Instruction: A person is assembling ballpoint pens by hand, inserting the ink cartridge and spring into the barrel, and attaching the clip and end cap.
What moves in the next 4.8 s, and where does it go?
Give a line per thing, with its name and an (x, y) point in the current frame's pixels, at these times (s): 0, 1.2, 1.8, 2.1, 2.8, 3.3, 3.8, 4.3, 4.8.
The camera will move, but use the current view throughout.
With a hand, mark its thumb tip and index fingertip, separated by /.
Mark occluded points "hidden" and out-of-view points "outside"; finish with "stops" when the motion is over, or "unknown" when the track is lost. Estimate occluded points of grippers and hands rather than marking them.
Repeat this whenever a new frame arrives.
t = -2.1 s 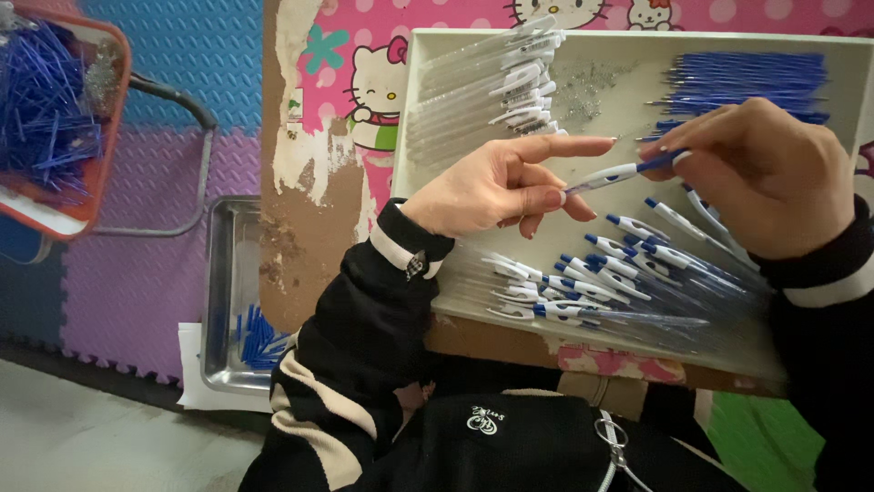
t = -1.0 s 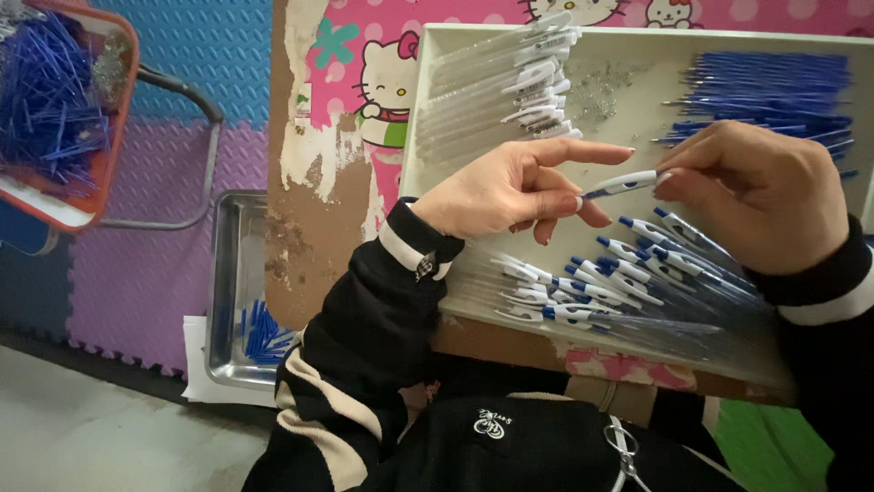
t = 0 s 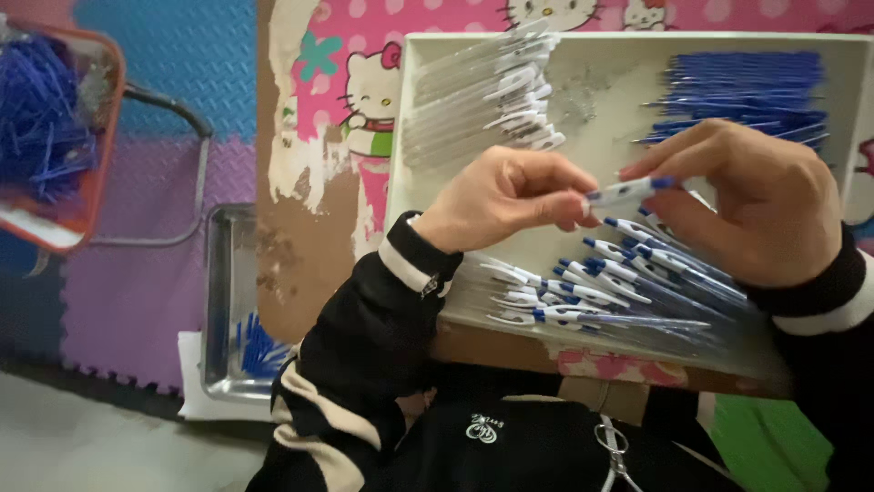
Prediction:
clear pen with white clip: (610, 195) (708, 244) (707, 236) hidden hidden hidden hidden hidden hidden
bunch of empty clear pen barrels: (492, 290) (487, 288) (478, 204) (503, 166) (496, 170) (435, 173) stops
pile of assembled blue and white pens: (645, 287) (645, 287) (645, 287) (624, 278) (580, 281) (601, 277) stops
clear pen barrel with white clip: hidden hidden hidden hidden hidden (543, 107) (554, 117) (568, 139) (580, 141)
left hand: (577, 206)/(603, 194) (480, 312)/(497, 261) (460, 216)/(463, 183) (490, 189)/(484, 148) (461, 163)/(475, 143) (511, 141)/(527, 103) (546, 134)/(556, 101) (565, 152)/(579, 125) (571, 157)/(589, 129)
right hand: (644, 188)/(656, 182) (696, 262)/(695, 212) (698, 262)/(698, 207) (660, 303)/(662, 213) (575, 332)/(553, 251) (687, 112)/(685, 109) (634, 120)/(639, 146) (645, 107)/(649, 109) (648, 105)/(642, 109)

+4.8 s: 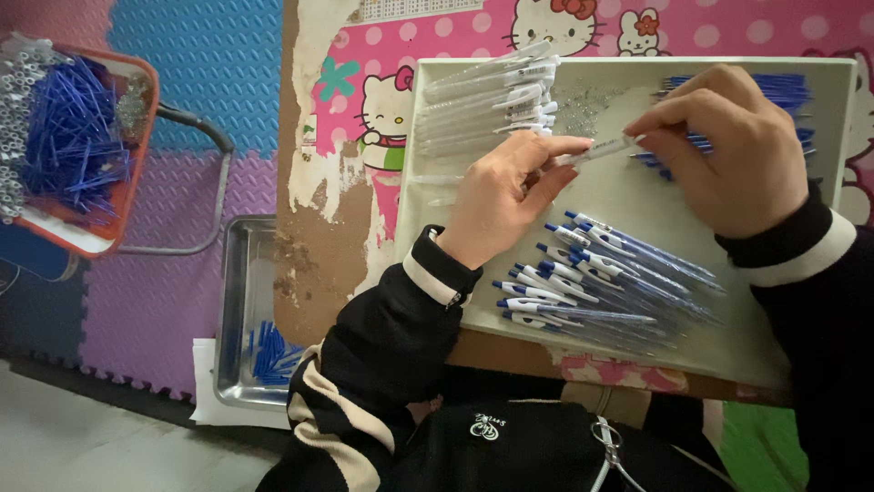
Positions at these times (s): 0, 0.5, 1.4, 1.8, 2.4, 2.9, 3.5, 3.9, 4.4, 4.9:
clear pen barrel with white clip: (580, 156) (588, 161) (575, 151) (577, 161) (580, 167) (583, 170) (584, 174) (587, 178) (579, 168) (586, 174)
blue ink refill: hidden hidden hidden (743, 106) (670, 134) (662, 144) (654, 148) hidden hidden hidden
left hand: (572, 170)/(588, 145) (575, 175)/(592, 143) (569, 172)/(585, 137) (572, 175)/(589, 152) (571, 180)/(591, 155) (577, 187)/(593, 159) (580, 188)/(597, 161) (584, 194)/(603, 166) (572, 185)/(595, 155) (581, 190)/(600, 159)
right hand: (645, 123)/(640, 126) (639, 121)/(645, 116) (723, 104)/(724, 103) (733, 97)/(740, 103) (690, 121)/(704, 125) (671, 134)/(693, 132) (684, 114)/(678, 133) (659, 157)/(644, 144) (763, 180)/(759, 169) (711, 175)/(716, 160)

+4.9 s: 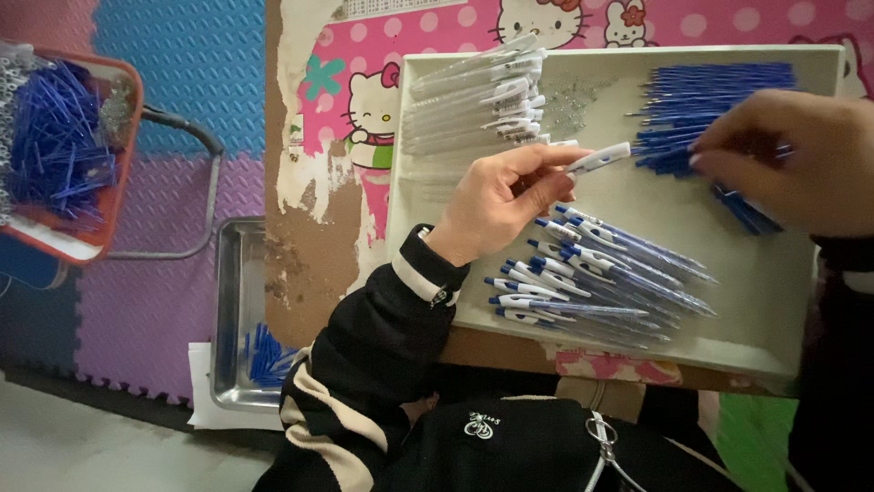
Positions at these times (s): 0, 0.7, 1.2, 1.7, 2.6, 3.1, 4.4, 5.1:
clear pen barrel with white clip: (574, 168) (580, 173) (581, 185) (579, 173) (587, 177) (586, 182) (590, 196) (593, 197)
blue push-button end cap: (692, 154) (645, 157) (651, 152) (658, 146) (657, 145) (650, 156) (656, 156) (660, 159)
left hand: (569, 185)/(587, 153) (575, 190)/(595, 162) (579, 196)/(599, 171) (574, 189)/(594, 162) (576, 187)/(593, 174) (575, 193)/(593, 179) (571, 209)/(600, 185) (574, 210)/(605, 187)
right hand: (700, 166)/(705, 151) (657, 163)/(664, 146) (643, 174)/(644, 159) (691, 130)/(669, 95) (672, 128)/(684, 136) (646, 155)/(650, 151) (659, 144)/(660, 146) (666, 137)/(669, 149)

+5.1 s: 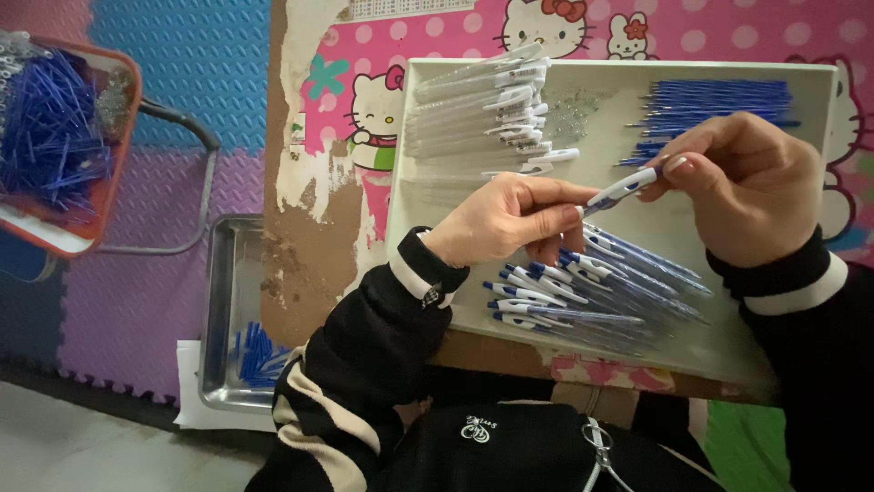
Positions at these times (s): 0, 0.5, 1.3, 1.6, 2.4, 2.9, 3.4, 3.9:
clear pen barrel with white clip: (594, 205) (593, 205) (597, 199) (596, 199) (595, 202) (597, 199) (601, 202) (646, 206)
blue push-button end cap: (661, 169) (661, 168) (665, 164) (665, 164) hidden hidden hidden (617, 196)
left hand: (576, 217)/(606, 195) (572, 219)/(605, 198) (574, 214)/(607, 193) (575, 216)/(607, 196) (576, 218)/(606, 201) (581, 208)/(601, 207) (583, 213)/(600, 202) (502, 218)/(493, 202)
right hand: (668, 148)/(670, 160) (667, 158)/(662, 162) (679, 147)/(680, 160) (681, 144)/(686, 160) (659, 155)/(656, 164) (652, 171)/(649, 170) (635, 197)/(622, 181) (636, 211)/(612, 185)

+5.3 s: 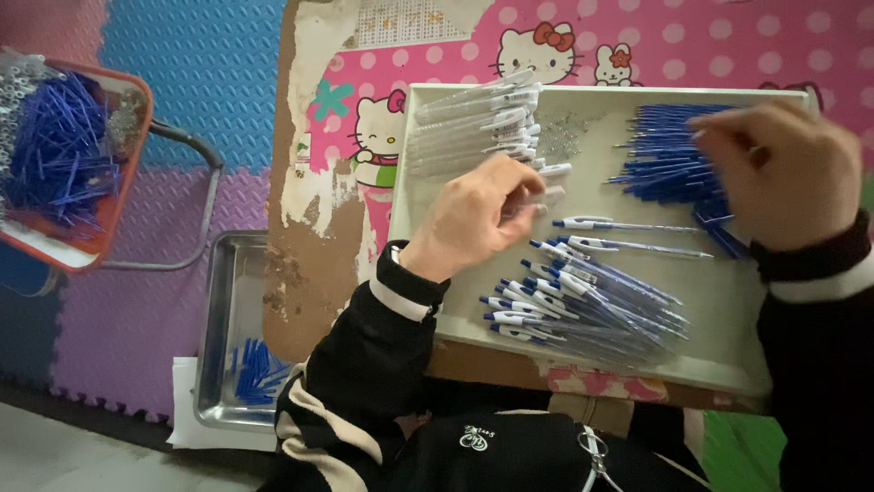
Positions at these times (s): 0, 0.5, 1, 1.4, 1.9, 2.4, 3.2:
clear pen barrel with white clip: (519, 202) (530, 178) (528, 170) (525, 167) (525, 170) (520, 173) (533, 177)
blue ink refill: hidden hidden (718, 138) (575, 135) (573, 136) (593, 140) (590, 157)
left hand: (533, 204)/(535, 193) (529, 186)/(545, 162) (523, 177)/(538, 153) (525, 175)/(537, 151) (524, 179)/(537, 157) (524, 178)/(533, 156) (537, 189)/(549, 166)
right hand: (695, 126)/(699, 130) (702, 119)/(705, 125) (706, 108)/(698, 123) (568, 157)/(573, 130) (553, 142)/(563, 129) (570, 149)/(565, 136) (562, 162)/(566, 163)

